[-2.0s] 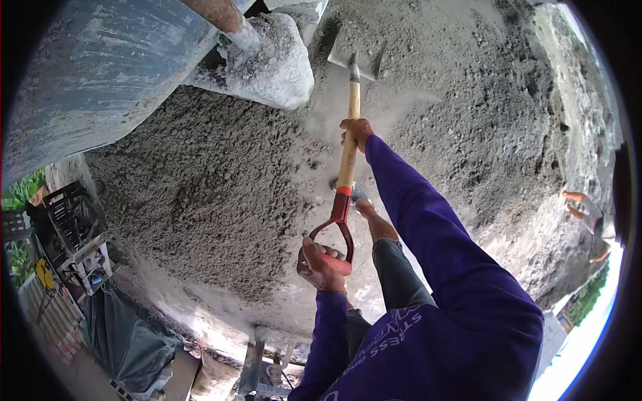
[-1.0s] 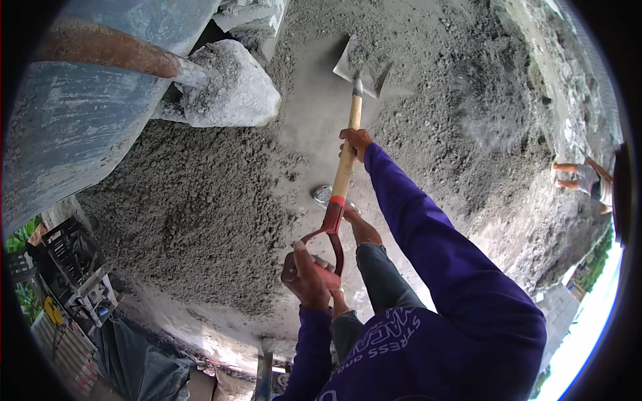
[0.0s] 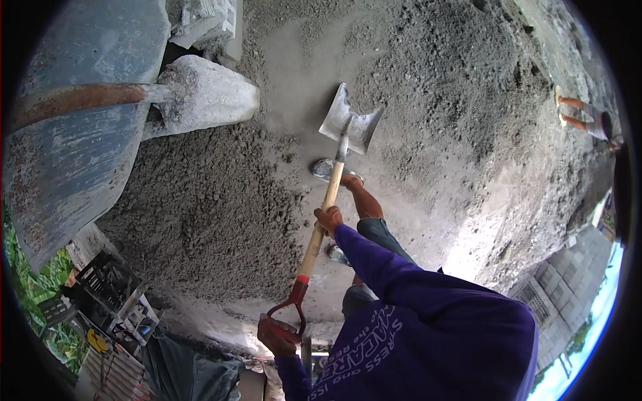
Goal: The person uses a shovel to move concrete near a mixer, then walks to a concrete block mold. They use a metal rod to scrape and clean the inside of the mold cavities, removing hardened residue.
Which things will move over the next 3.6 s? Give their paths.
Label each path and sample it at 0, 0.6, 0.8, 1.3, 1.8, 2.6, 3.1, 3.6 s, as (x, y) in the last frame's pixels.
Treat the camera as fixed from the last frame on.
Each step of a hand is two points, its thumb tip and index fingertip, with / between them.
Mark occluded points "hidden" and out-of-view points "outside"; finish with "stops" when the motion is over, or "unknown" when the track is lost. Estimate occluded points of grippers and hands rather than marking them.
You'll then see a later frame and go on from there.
shovel with wooden shaft and red handle: (325, 213) (393, 163) (337, 230) (386, 200) (430, 191) (439, 215) (519, 212) (504, 221)
left hand: (260, 317)/(275, 324) (310, 256)/(323, 267) (265, 340)/(278, 345) (335, 295)/(345, 304) (345, 299)/(354, 304) (407, 301)/(413, 304) (518, 309)/(512, 314) (518, 307)/(508, 312)
right hand: (313, 211)/(323, 212) (386, 140)/(387, 146) (319, 232)/(323, 236) (370, 189)/(373, 193) (411, 187)/(409, 194) (420, 200)/(420, 204) (491, 173)/(483, 173) (457, 209)/(447, 212)

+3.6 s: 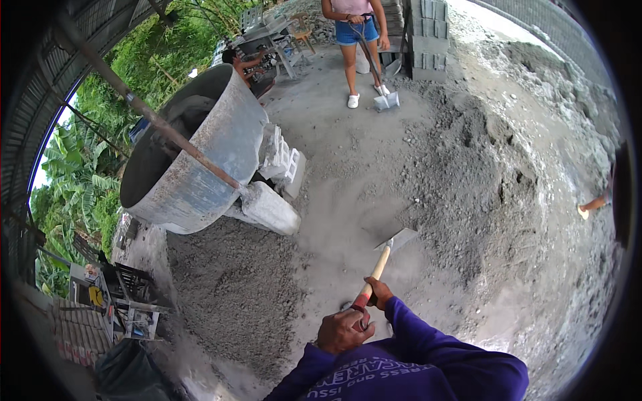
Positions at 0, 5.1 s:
shovel with wooden shaft and red handle: (378, 271) (359, 246)
left hand: (374, 322)/(359, 321) (145, 84)/(135, 88)
right hand: (365, 278)/(363, 285) (355, 246)/(375, 244)

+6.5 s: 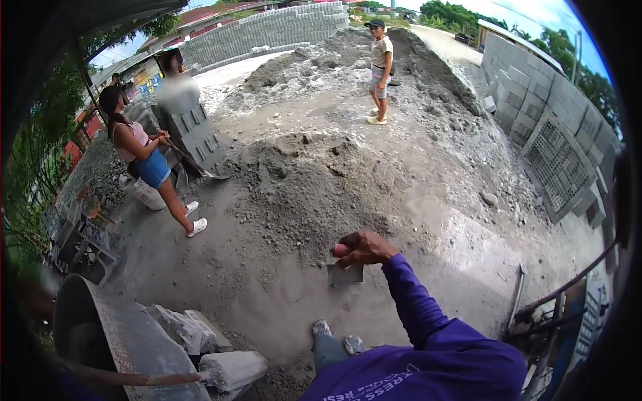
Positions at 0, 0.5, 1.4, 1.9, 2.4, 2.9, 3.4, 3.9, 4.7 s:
shovel with wooden shaft and red handle: (345, 263) (334, 269) (331, 279) (330, 283) (320, 295) (308, 289) (283, 270) (265, 265) (306, 323)
right hand: (340, 264)/(345, 252) (335, 267)/(338, 256) (345, 246)/(346, 241) (339, 242)/(347, 241) (320, 254)/(317, 245) (273, 249)/(273, 241) (251, 231)/(255, 227) (228, 249)/(231, 245) (271, 340)/(268, 336)

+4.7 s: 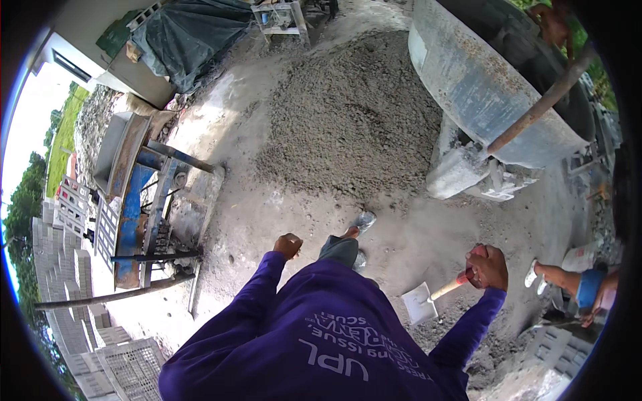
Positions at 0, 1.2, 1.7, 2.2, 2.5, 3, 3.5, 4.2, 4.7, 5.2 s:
shovel with wooden shaft and red handle: (446, 289) (301, 118) (282, 107) (279, 101) (275, 114) (265, 125) (315, 80) (359, 84) (349, 93) (349, 93)
left hand: (301, 241)/(299, 244) (228, 263)/(233, 265) (242, 293)/(245, 293) (165, 261)/(171, 262) (204, 291)/(209, 293) (169, 269)/(174, 270) (215, 303)/(219, 304) (198, 226)/(203, 227) (203, 279)/(206, 282) (248, 344)/(247, 340)
right hand: (472, 256)/(474, 258) (255, 90)/(267, 87) (223, 65)/(234, 62) (220, 63)/(227, 57) (215, 78)/(220, 73) (200, 102)/(203, 95) (240, 9)/(258, 2) (312, 29)/(319, 26) (220, 184)/(224, 183) (189, 269)/(193, 266)

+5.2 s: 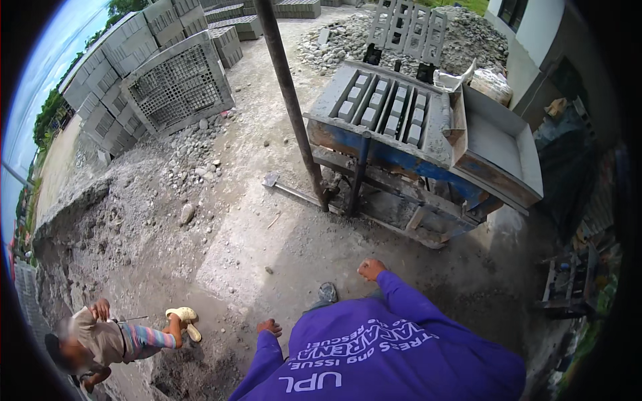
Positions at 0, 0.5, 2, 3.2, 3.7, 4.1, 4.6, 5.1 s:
long metal lever of the block mold machine: (288, 90) (288, 90) (288, 90) (313, 75) (333, 88) (359, 98) (338, 132) (371, 176)
left hand: (261, 317)/(266, 315) (275, 274)/(278, 276) (185, 129)/(187, 132) (286, 82)/(283, 86) (303, 84)/(300, 88) (307, 80)/(305, 84) (323, 97)/(321, 99) (314, 116)/(313, 118)
right hand: (359, 271)/(361, 270) (355, 263)/(357, 262) (262, 125)/(266, 129) (274, 55)/(287, 76) (301, 60)/(313, 85) (380, 83)/(379, 107) (370, 106)/(345, 139) (447, 176)/(419, 227)

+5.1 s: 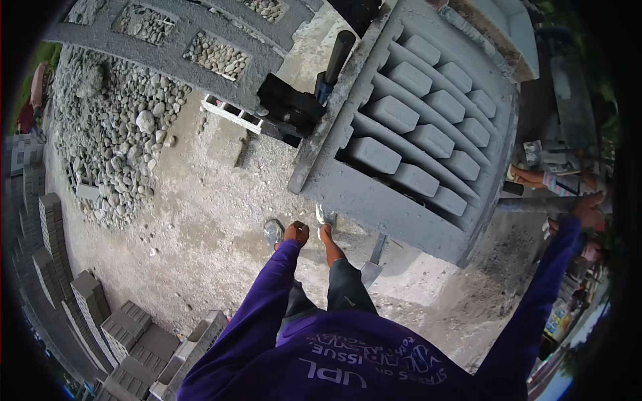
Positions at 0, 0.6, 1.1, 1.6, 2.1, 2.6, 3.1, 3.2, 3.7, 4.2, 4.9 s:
long metal lever of the block mold machine: (552, 206) (617, 202) stops
left hand: (306, 226)/(304, 227) (302, 238)/(300, 238) (233, 254)/(231, 257) (377, 279)/(374, 273) (420, 267)/(417, 263) (482, 211)/(476, 213) (508, 150)/(501, 152) (517, 130)/(511, 132) (516, 52)/(512, 55) outside outside
right hand: (600, 187)/(598, 207) (564, 224)/(570, 223) (313, 358)/(309, 359) (381, 358)/(377, 355) (420, 313)/(415, 312) (484, 264)/(479, 264) (505, 205)/(500, 209) (514, 183)/(510, 186) (521, 65)/(517, 67) (519, 5)/(516, 8) outside

